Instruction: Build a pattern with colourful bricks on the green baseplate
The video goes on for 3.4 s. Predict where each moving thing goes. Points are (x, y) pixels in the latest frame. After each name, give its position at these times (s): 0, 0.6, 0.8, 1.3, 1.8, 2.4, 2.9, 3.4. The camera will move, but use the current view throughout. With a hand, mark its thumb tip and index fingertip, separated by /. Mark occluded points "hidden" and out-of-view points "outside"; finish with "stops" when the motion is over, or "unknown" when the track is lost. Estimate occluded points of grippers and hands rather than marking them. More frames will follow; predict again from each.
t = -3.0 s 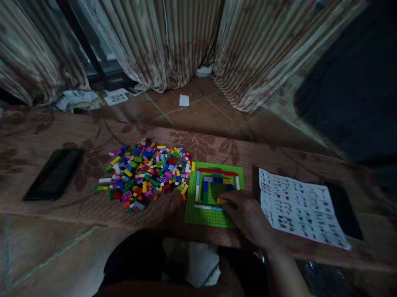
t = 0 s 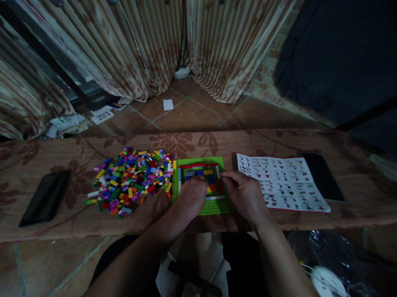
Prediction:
left hand: (203, 189)/(208, 191) (204, 190)/(206, 193) (204, 190)/(206, 193) (204, 191)/(205, 194) (203, 191)/(206, 196) (205, 191)/(206, 194) (207, 191)/(207, 193) (238, 226)/(234, 227)
right hand: (226, 178)/(219, 176) (221, 177)/(214, 176) (221, 177)/(214, 176) (221, 177)/(213, 176) (220, 177)/(213, 176) (221, 178)/(214, 176) (221, 177)/(213, 175) (232, 171)/(227, 168)

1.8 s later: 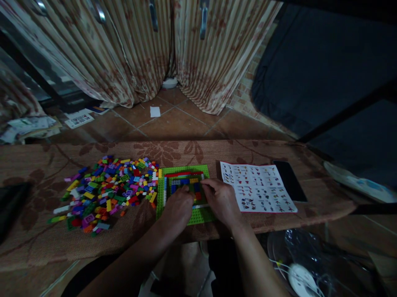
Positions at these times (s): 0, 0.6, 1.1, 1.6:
left hand: (188, 200)/(191, 204) (190, 200)/(191, 203) (192, 200)/(192, 201) (221, 233)/(218, 235)
right hand: (205, 185)/(198, 184) (205, 186)/(199, 184) (205, 185)/(198, 184) (216, 179)/(211, 176)

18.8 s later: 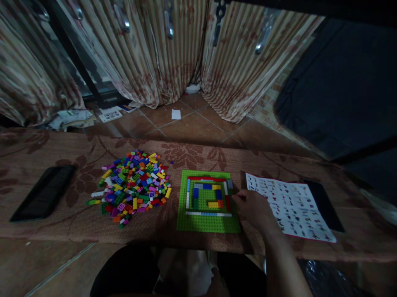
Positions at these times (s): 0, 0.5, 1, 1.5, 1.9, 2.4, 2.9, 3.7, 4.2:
long white brick: (225, 215) (225, 215) (225, 215) (225, 215) (225, 215) (234, 217) (244, 218) (232, 217) (232, 217)
right hand: (234, 195)/(234, 202) (227, 199)/(225, 204) (239, 211)/(235, 209) (225, 217)/(221, 215) (224, 216)/(220, 218) (221, 216)/(217, 219) (244, 221)/(242, 219) (232, 214)/(232, 220) (231, 215)/(231, 220)

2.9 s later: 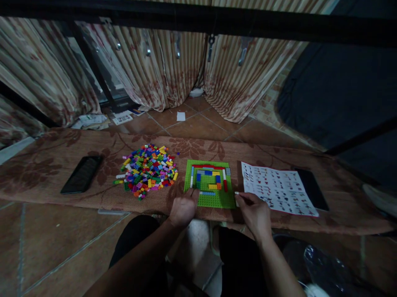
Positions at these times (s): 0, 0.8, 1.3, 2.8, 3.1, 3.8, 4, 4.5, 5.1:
long white brick: (238, 194) (228, 196) (228, 196) hidden hidden hidden hidden hidden (228, 203)
long light blue brick: (208, 194) (208, 194) (208, 194) (208, 194) (208, 194) (212, 191) (213, 190) (216, 188) (228, 195)
right hand: (237, 195)/(236, 196) (228, 193)/(229, 199) (228, 194)/(228, 199) (226, 194)/(226, 198) (211, 195)/(207, 192) (207, 195)/(203, 197) (207, 195)/(202, 197) (217, 192)/(213, 188) (229, 195)/(231, 193)

